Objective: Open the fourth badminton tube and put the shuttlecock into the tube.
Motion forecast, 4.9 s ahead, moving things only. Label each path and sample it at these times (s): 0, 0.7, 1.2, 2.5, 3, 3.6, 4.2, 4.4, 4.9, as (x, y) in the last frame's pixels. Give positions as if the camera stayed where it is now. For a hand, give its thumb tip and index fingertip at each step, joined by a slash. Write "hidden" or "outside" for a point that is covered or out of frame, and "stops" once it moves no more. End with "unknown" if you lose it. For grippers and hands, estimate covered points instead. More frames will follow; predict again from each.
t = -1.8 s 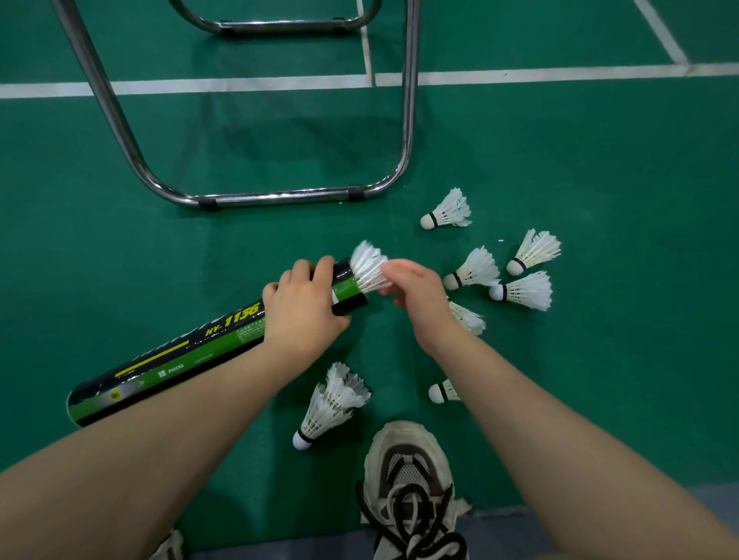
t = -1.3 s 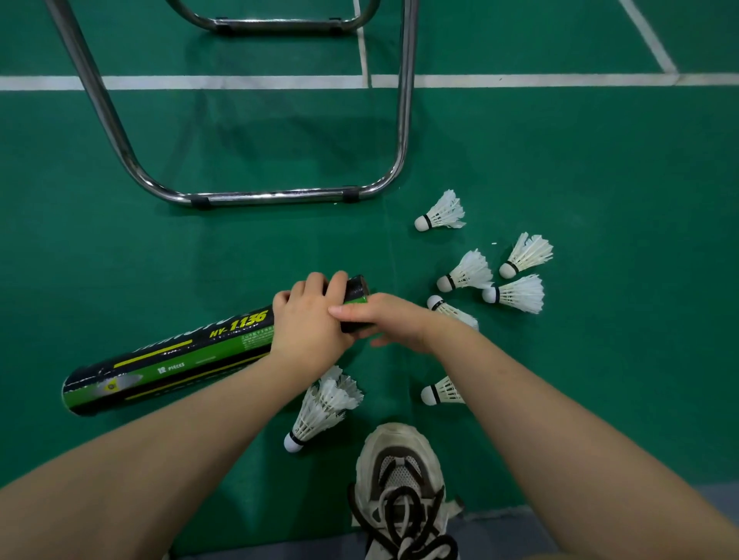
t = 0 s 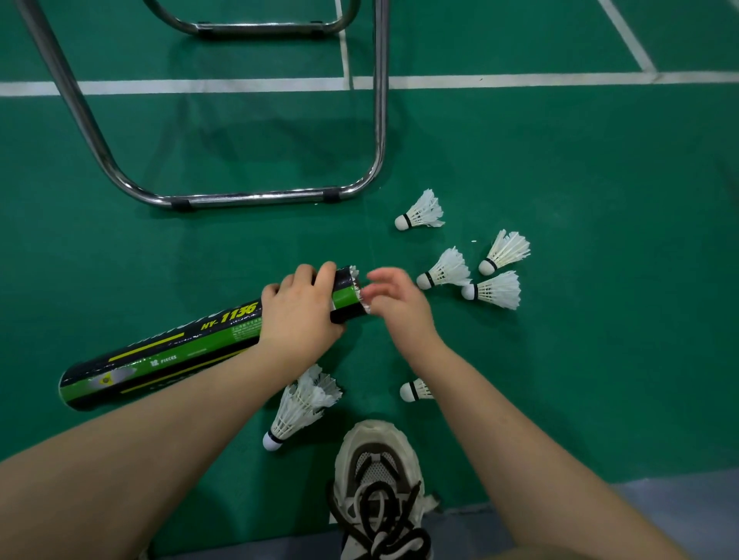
black and green shuttlecock tube: (212, 339) (209, 331) (208, 331) (219, 329) (212, 336) (215, 310) (179, 295) (176, 301) (177, 312)
white feather shuttlecock: (445, 271) (442, 269) (379, 273) hidden hidden hidden hidden hidden hidden
white feather shuttlecock: (494, 290) (494, 290) (494, 290) (460, 270) (363, 290) hidden hidden hidden hidden
white feather shuttlecock: (421, 212) (421, 212) (421, 212) (421, 212) (421, 212) (421, 212) (398, 207) (351, 219) (328, 256)
left hand: (343, 316)/(331, 265) (339, 317)/(327, 265) (340, 318)/(326, 267) (350, 322)/(339, 268) (344, 326)/(331, 275) (342, 293)/(326, 243) (306, 274)/(285, 228) (309, 282)/(289, 236) (312, 291)/(293, 242)
right hand: (365, 306)/(363, 281) (449, 266)/(483, 252) (394, 268)/(389, 270) (466, 288)/(468, 276) (382, 290)/(373, 291) (356, 261)/(354, 263) (403, 207)/(400, 208) (368, 227)/(367, 211) (324, 282)/(323, 280)

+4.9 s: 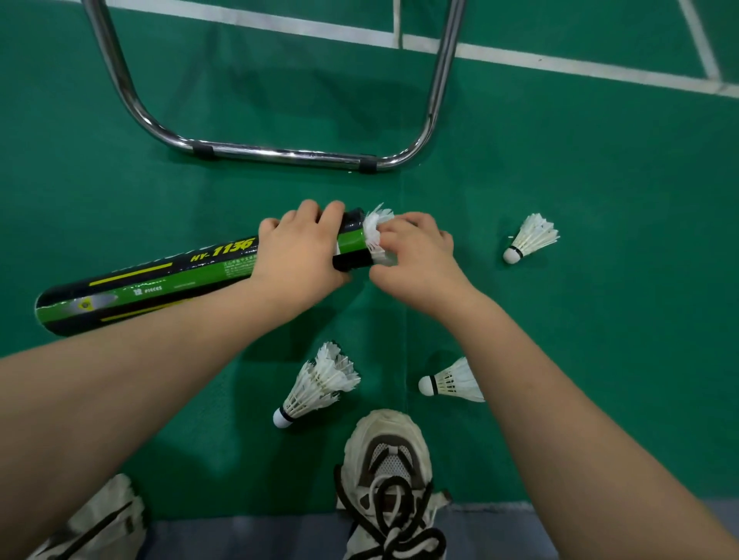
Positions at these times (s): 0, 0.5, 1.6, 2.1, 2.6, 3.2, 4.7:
black and green shuttlecock tube: (203, 272) (241, 280) (269, 279) (270, 274) (261, 286) (235, 307) (150, 330)
white feather shuttlecock: (531, 238) (531, 238) (477, 235) (432, 243) hidden hidden hidden
white feather shuttlecock: (453, 381) (453, 381) (453, 381) (453, 381) (453, 381) (447, 337) hidden
white feather shuttlecock: (334, 369) (334, 369) (334, 369) (334, 369) (334, 369) (334, 369) (344, 333)
left hand: (349, 269)/(334, 212) (382, 286)/(376, 224) (403, 289)/(394, 229) (400, 278)/(391, 221) (396, 294)/(390, 233) (375, 323)/(371, 263) (308, 322)/(297, 261)
right hand: (370, 263)/(364, 259) (369, 282)/(364, 270) (504, 208)/(496, 211) (434, 233)/(427, 233) (458, 240)/(448, 238) (470, 314)/(468, 308) (354, 327)/(352, 336)

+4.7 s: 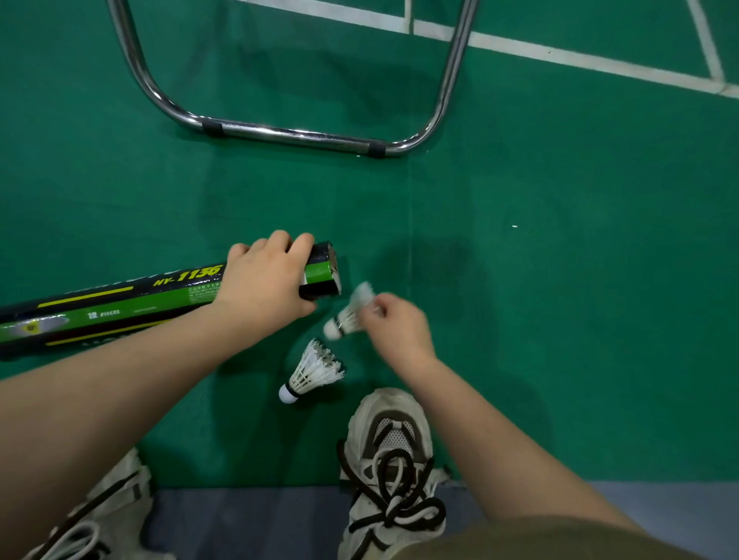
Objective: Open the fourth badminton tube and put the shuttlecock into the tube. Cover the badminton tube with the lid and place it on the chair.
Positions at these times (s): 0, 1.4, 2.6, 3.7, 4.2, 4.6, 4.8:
black and green shuttlecock tube: (164, 300) (149, 320) (123, 154) outside outside outside outside
left hand: (318, 299)/(308, 240) (306, 311)/(297, 253) outside unknown
right hand: (362, 306)/(360, 315) (313, 353)/(325, 359) outside unknown

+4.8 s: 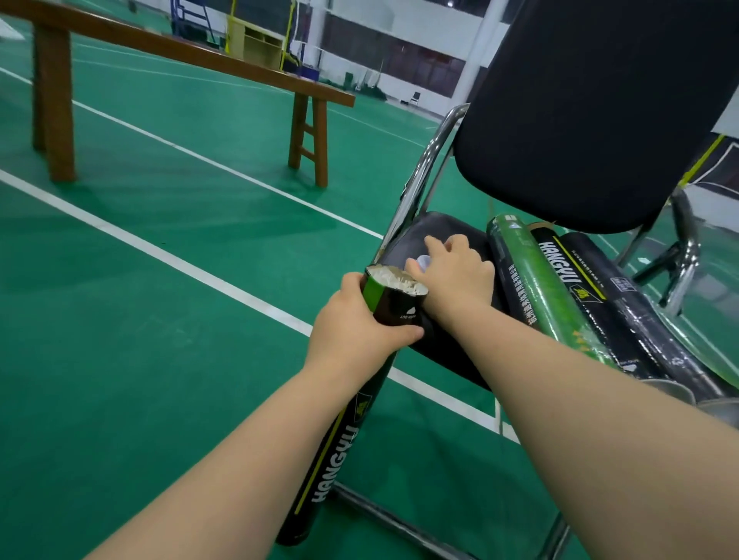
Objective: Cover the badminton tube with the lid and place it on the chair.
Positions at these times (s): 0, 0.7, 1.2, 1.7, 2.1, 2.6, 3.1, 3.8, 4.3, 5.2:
black and green shuttlecock tube: (344, 416) (356, 449) (459, 438) (657, 394) (613, 447) outside outside outside outside hidden
white round tube lid: (425, 263) (491, 264) (547, 255) (696, 275) (610, 333) outside outside outside outside hidden
left hand: (422, 325)/(376, 280) (462, 331)/(392, 267) (621, 395)/(501, 262) outside/(616, 270) (724, 541)/(573, 315) outside outside outside outside unknown
right hand: (416, 253)/(430, 242) (519, 229)/(509, 224) (519, 200)/(511, 215) (708, 178)/(652, 205) (585, 273)/(562, 288) (494, 539)/(475, 517) (457, 542)/(449, 534) outside outside unknown

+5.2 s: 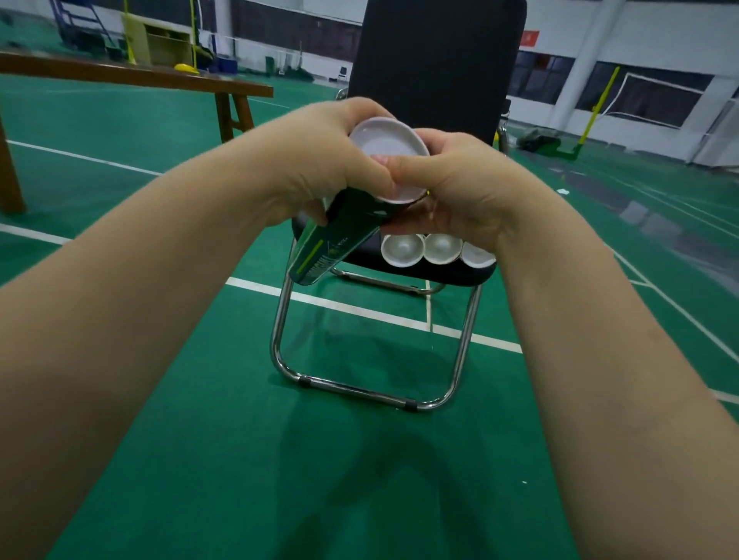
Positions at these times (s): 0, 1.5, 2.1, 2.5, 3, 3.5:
black and green shuttlecock tube: (344, 219) (355, 184) (411, 143) (364, 185) (362, 197) (359, 195)
white round tube lid: (388, 158) (422, 104) (425, 137) (369, 218) (355, 256) (348, 236)
left hand: (400, 198)/(412, 142) (443, 141)/(452, 56) (447, 162)/(458, 70) (380, 241)/(391, 176) (361, 256)/(362, 228) (340, 235)/(335, 206)
right hand: (364, 166)/(366, 156) (387, 103)/(387, 82) (395, 130)/(414, 80) (357, 212)/(363, 177) (355, 244)/(363, 226) (354, 244)/(352, 238)

